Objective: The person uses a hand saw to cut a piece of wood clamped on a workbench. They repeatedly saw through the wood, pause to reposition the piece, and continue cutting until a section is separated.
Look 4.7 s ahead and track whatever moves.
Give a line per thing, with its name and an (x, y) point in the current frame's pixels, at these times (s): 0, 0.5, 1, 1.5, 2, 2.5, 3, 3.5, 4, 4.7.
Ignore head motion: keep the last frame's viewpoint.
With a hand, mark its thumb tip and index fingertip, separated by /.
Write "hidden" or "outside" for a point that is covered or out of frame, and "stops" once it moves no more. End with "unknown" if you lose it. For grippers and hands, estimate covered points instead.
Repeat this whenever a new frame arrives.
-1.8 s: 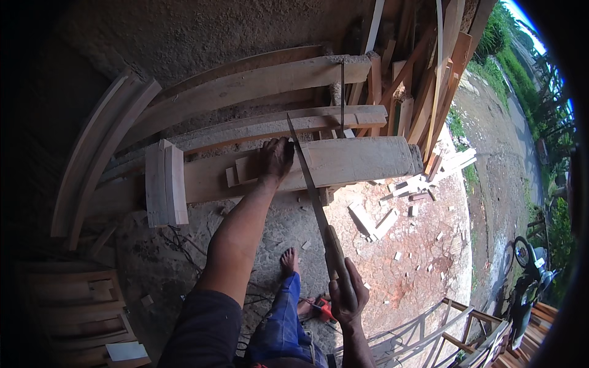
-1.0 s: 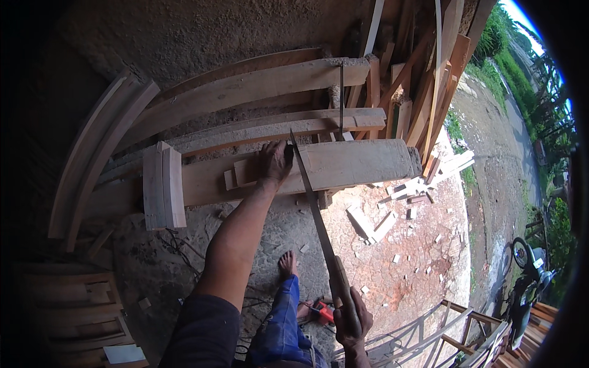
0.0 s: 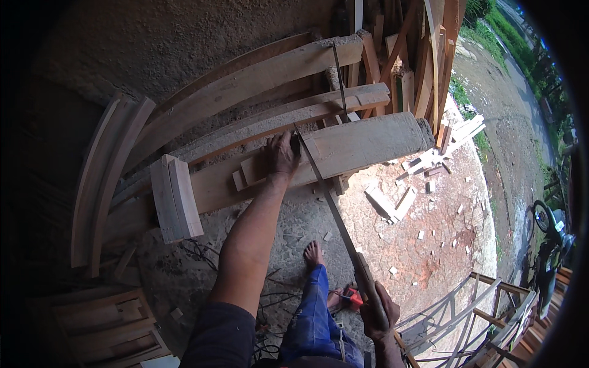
hand saw: (340, 225) (342, 226) (334, 191) (329, 181) (325, 173) (326, 172) (321, 167) (326, 172) (325, 176) (342, 223)
left hand: (295, 139)/(289, 141) (293, 139)/(288, 140) (306, 145)/(301, 146) (299, 145)/(298, 141) (301, 142)/(295, 138) (300, 143)/(296, 141) (299, 143)/(296, 142) (305, 146)/(300, 140) (306, 145)/(297, 140) (296, 147)/(293, 139)
right hand: (359, 304)/(375, 282) (361, 303)/(377, 282) (339, 247)/(354, 226) (339, 237)/(352, 214) (338, 229)/(353, 203) (338, 229)/(350, 204) (336, 228)/(348, 204) (341, 237)/(354, 213) (339, 235)/(352, 213) (361, 297)/(372, 281)

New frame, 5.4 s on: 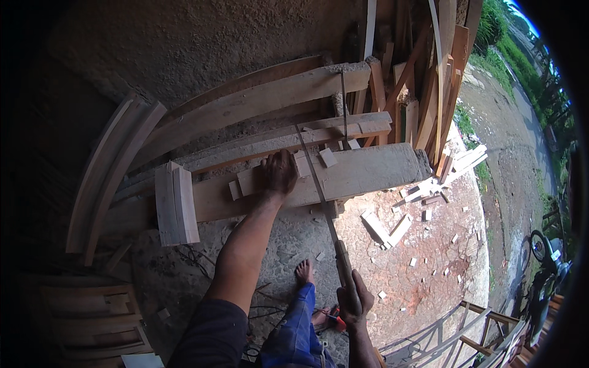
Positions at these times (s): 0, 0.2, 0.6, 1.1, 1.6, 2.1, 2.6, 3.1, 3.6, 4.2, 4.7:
hand saw: (330, 219) (322, 217) (315, 213) (317, 231) (311, 179) (321, 173) (411, 204) (446, 246) (436, 255) (344, 229) (336, 229)
short wooden board with tenon ends: (261, 178) (259, 178) (259, 178) (260, 179) (264, 174) (267, 181) (256, 166) (354, 176) (320, 175) (287, 179) (278, 177)
left hand: (289, 157)/(286, 157) (289, 160)/(284, 156) (290, 163)/(283, 157) (289, 164)/(284, 160) (295, 168)/(291, 160) (296, 170)/(293, 166) (265, 185)/(243, 161) (353, 197)/(355, 165) (316, 190)/(317, 159) (301, 182)/(296, 160) (309, 161)/(305, 160)
right hand: (339, 289)/(355, 271) (332, 282)/(347, 263) (326, 277)/(340, 255) (328, 297)/(342, 273) (306, 221)/(326, 196) (321, 231)/(338, 210) (384, 305)/(411, 290) (410, 337)/(437, 326) (401, 330)/(434, 320) (348, 314)/(371, 291) (343, 307)/(359, 286)

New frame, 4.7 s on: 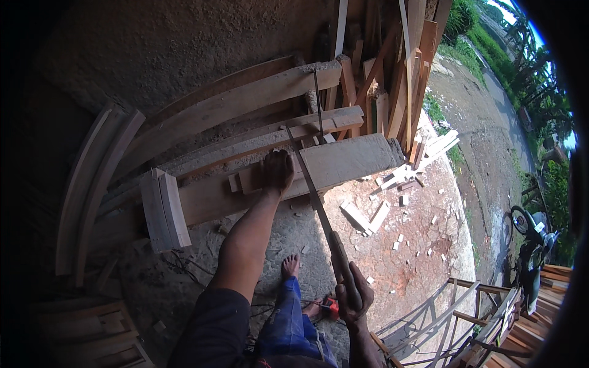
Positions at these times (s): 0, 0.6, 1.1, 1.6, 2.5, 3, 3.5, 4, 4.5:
hand saw: (323, 216) (321, 220) (320, 220) (320, 217) (315, 200) (314, 193) (312, 189) (310, 185) (307, 180)
right hand: (339, 287)/(350, 266) (337, 286)/(348, 264) (333, 284)/(345, 263) (331, 277)/(344, 256) (324, 251)/(338, 229) (323, 240)/(334, 218) (321, 236)/(334, 214) (318, 234)/(332, 212) (318, 232)/(329, 210)

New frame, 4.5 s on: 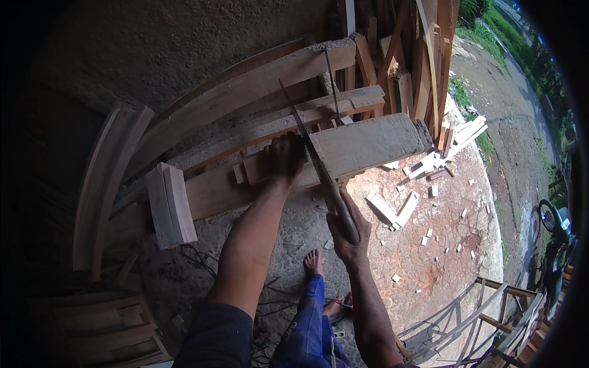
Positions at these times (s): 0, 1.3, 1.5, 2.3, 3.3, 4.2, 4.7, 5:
hand saw: (318, 166) (337, 231) (316, 161) (335, 224) (328, 208) (323, 202) (384, 195) (368, 211)
short wooden board with tenon ends: (267, 165) (266, 165) (268, 162) (266, 165) (268, 164) (267, 159) (270, 154) (287, 152)
left hand: (298, 142)/(293, 141) (292, 144)/(290, 141) (298, 144)/(296, 142) (293, 146)/(290, 141) (292, 147)/(292, 142) (285, 141)/(286, 137) (307, 145)/(295, 134) (298, 173)/(289, 139)
right hand: (331, 226)/(345, 201) (349, 299)/(362, 283) (322, 217)/(337, 191) (346, 302)/(360, 286) (341, 281)/(353, 262) (328, 270)/(345, 250) (373, 278)/(397, 261) (357, 285)/(383, 260)

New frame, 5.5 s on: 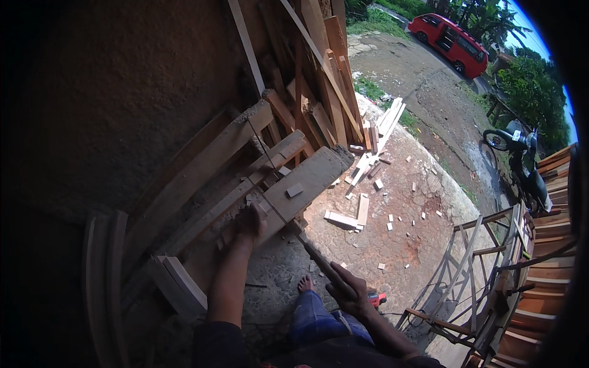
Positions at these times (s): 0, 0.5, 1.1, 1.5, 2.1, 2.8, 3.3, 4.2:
hand saw: (296, 234) (297, 247) (295, 249) (303, 257) (330, 197) (400, 188) (371, 179) (377, 257)
short wooden board with tenon ends: (244, 226) (244, 226) (241, 231) (241, 229) (248, 227) (268, 225) (271, 221) (294, 198)
small wooden offcut: (294, 190) (294, 190) (294, 190) (294, 190) (294, 190) (294, 190) (294, 190) (321, 188)
left hand: (259, 220)/(251, 209) (261, 219)/(256, 211) (262, 220)/(254, 211) (259, 220)/(253, 210) (273, 225)/(259, 202) (294, 233)/(291, 206) (296, 231)/(293, 205) (311, 206)/(296, 187)
right hand: (325, 288)/(332, 263) (326, 296)/(330, 270) (326, 295)/(328, 270) (339, 308)/(342, 283) (416, 304)/(399, 260) (322, 233)/(326, 228) (316, 233)/(321, 225) (357, 295)/(358, 291)

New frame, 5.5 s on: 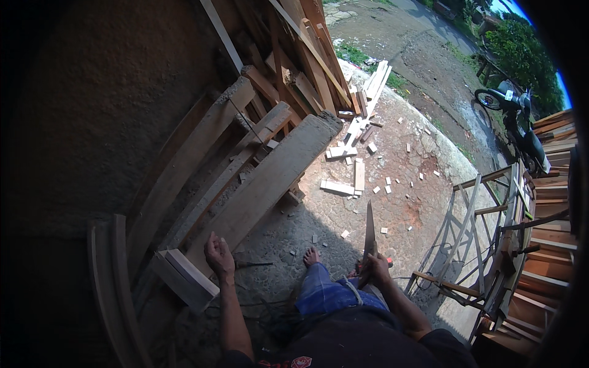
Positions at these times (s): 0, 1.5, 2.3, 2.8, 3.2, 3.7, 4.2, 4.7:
hand saw: (370, 241) (402, 191) (297, 209) (300, 210) (300, 210) (306, 214) (311, 216) (298, 205)
short wooden board: (194, 272) (237, 205) (238, 209) (235, 207) stops
left hand: (222, 241)/(212, 234) (242, 218)/(223, 202) (250, 180)/(247, 183) (246, 176)/(243, 181) stops
right hand: (369, 253)/(366, 256) (402, 235)/(418, 217) (339, 247)/(336, 231) (342, 248)/(342, 231) (342, 248)/(341, 230) (347, 253)/(347, 232) (352, 255)/(353, 235) (336, 244)/(337, 221)

